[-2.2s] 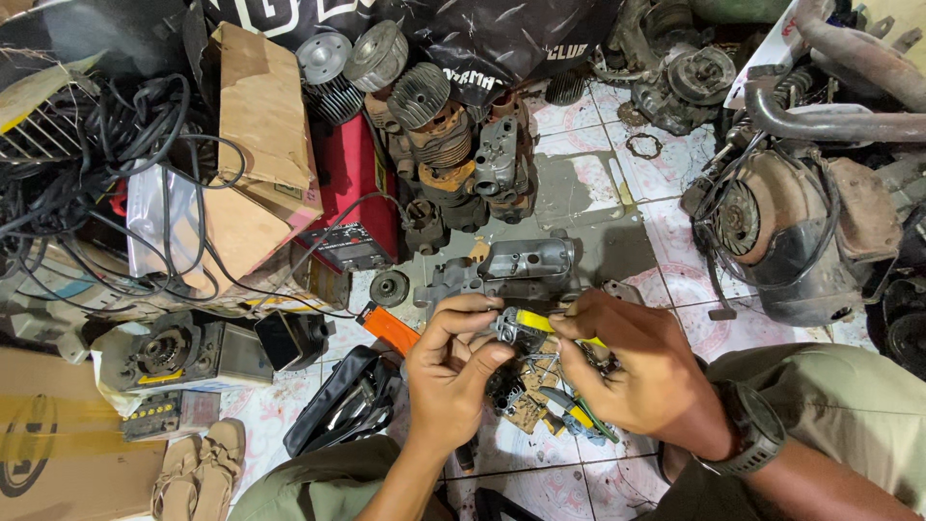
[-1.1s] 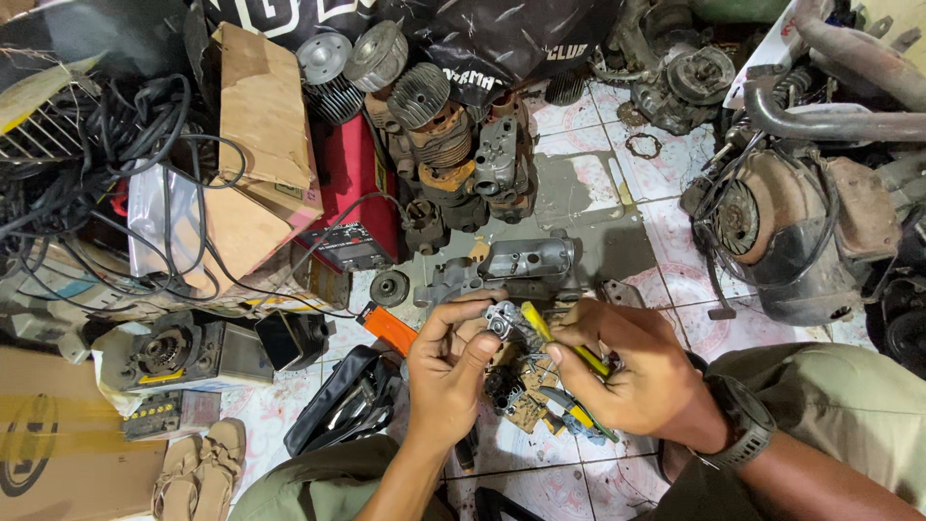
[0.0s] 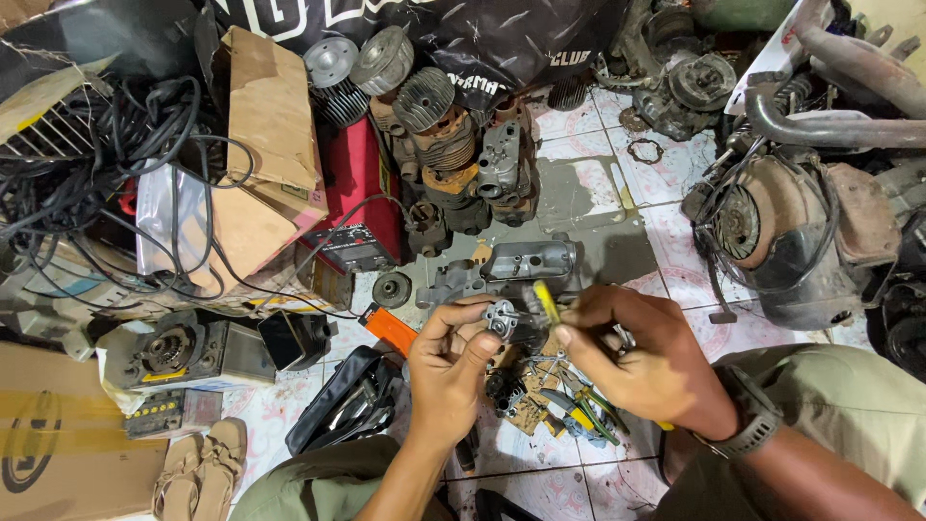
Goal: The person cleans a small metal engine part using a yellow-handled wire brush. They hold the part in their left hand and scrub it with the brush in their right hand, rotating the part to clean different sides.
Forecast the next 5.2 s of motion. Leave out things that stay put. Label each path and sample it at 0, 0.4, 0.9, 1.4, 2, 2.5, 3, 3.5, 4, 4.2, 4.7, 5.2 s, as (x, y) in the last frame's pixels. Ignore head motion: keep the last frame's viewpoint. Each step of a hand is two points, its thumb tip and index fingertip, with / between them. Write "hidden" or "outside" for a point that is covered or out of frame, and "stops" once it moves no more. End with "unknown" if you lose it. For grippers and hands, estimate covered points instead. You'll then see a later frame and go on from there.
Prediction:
small silver metal engine part: (502, 320) (506, 318) (512, 324) (503, 321) (509, 321) (522, 333) (509, 325) (512, 327) (509, 325) (512, 325) (492, 319) (504, 322)
yellow-handled wire brush: (596, 355) (599, 368) (585, 358) (603, 361) (585, 366) (586, 360) (583, 366) (585, 366) (581, 367) (583, 366) (602, 349) (587, 369)
left hand: (492, 337)/(484, 317) (498, 338)/(487, 318) (508, 342)/(492, 328) (496, 339)/(489, 318) (503, 341)/(490, 321) (519, 352)/(504, 330) (506, 342)/(495, 324) (502, 343)/(493, 324) (500, 341)/(494, 320) (503, 341)/(494, 323) (478, 337)/(477, 313) (491, 341)/(486, 316)
right hand: (560, 335)/(578, 332) (558, 352)/(572, 343) (548, 346)/(555, 343) (569, 331)/(579, 327) (549, 350)/(566, 360) (547, 346)/(560, 353) (545, 349)/(568, 365) (543, 353)/(563, 367) (542, 355)/(570, 373) (546, 352)/(576, 373) (563, 331)/(585, 339) (548, 365)/(558, 351)

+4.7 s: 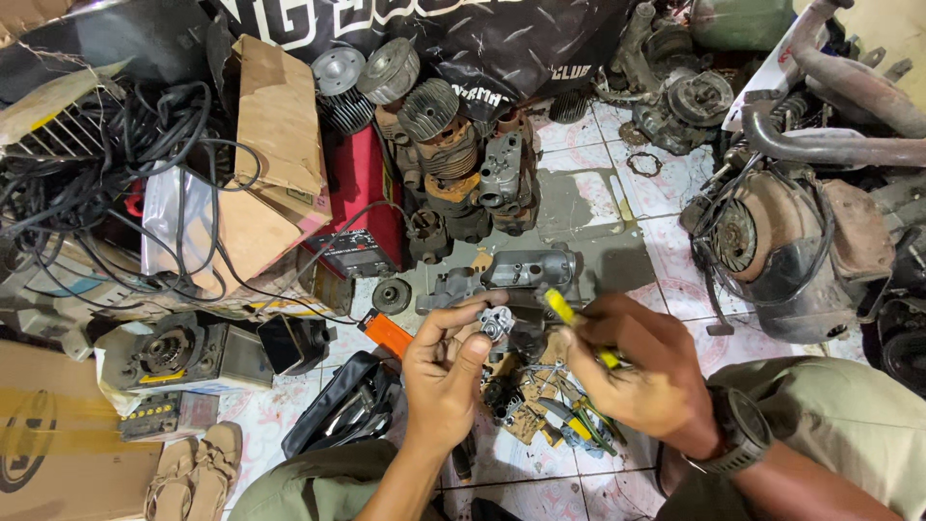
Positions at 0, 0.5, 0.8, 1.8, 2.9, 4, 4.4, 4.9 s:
small silver metal engine part: (496, 323) (508, 326) (509, 327) (504, 331) (507, 330) (501, 332) (511, 332) (522, 334)
yellow-handled wire brush: (603, 353) (589, 372) (589, 387) (594, 366) (580, 380) (602, 362) (588, 371) (595, 362)
left hand: (482, 340)/(481, 317) (495, 344)/(490, 319) (502, 348)/(490, 325) (497, 349)/(484, 329) (499, 348)/(488, 333) (490, 346)/(484, 328) (499, 348)/(498, 324) (517, 359)/(506, 319)
right hand: (566, 336)/(587, 343) (551, 368)/(561, 355) (556, 369)/(573, 360) (566, 336)/(580, 335) (547, 365)/(554, 360) (567, 348)/(590, 345) (551, 362)/(562, 353) (554, 351)/(570, 349)

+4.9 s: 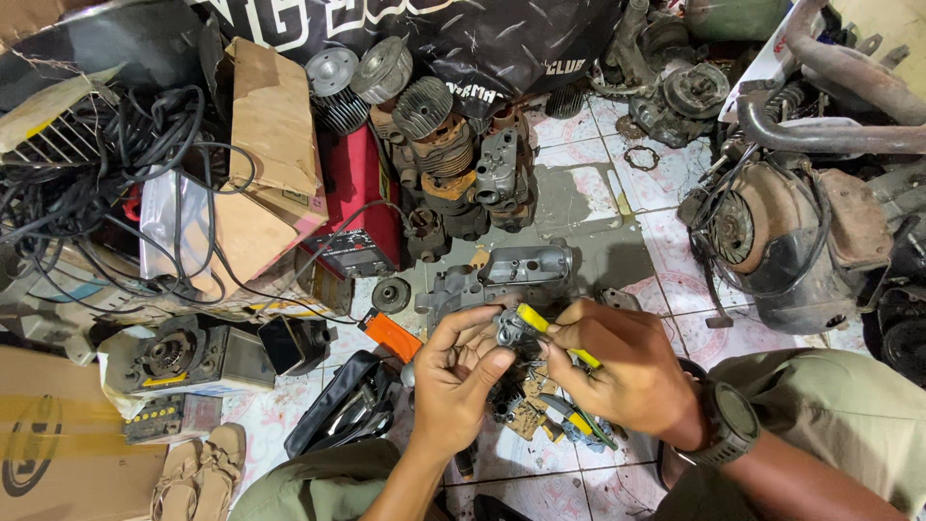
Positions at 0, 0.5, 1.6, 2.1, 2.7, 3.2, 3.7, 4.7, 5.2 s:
yellow-handled wire brush: (584, 356) (584, 353) (576, 349) (576, 356) (588, 357) (579, 365) (581, 366) (570, 374) (575, 377)

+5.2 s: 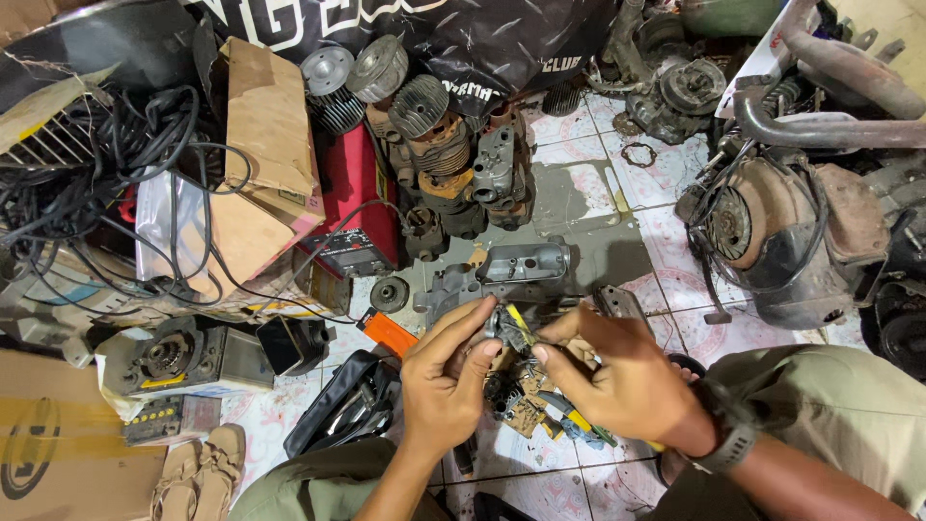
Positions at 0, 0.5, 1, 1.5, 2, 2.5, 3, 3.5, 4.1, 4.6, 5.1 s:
yellow-handled wire brush: (573, 375) (569, 367) (594, 326) (602, 325) (603, 329) (594, 337) (574, 352) (578, 350) (576, 344) (582, 318) (574, 328)
left hand: (496, 342)/(492, 305) (495, 340)/(492, 301) (487, 343)/(494, 304) (491, 342)/(493, 319) stops
right hand: (541, 355)/(551, 344) (546, 351)/(552, 336) (557, 335)/(561, 317) (554, 337)/(550, 325) (555, 339)/(560, 336) (550, 347)/(560, 341) (540, 347)/(558, 346) (539, 346)/(558, 345) (536, 344)/(556, 342) (543, 335)/(555, 335) (540, 335)/(555, 340)

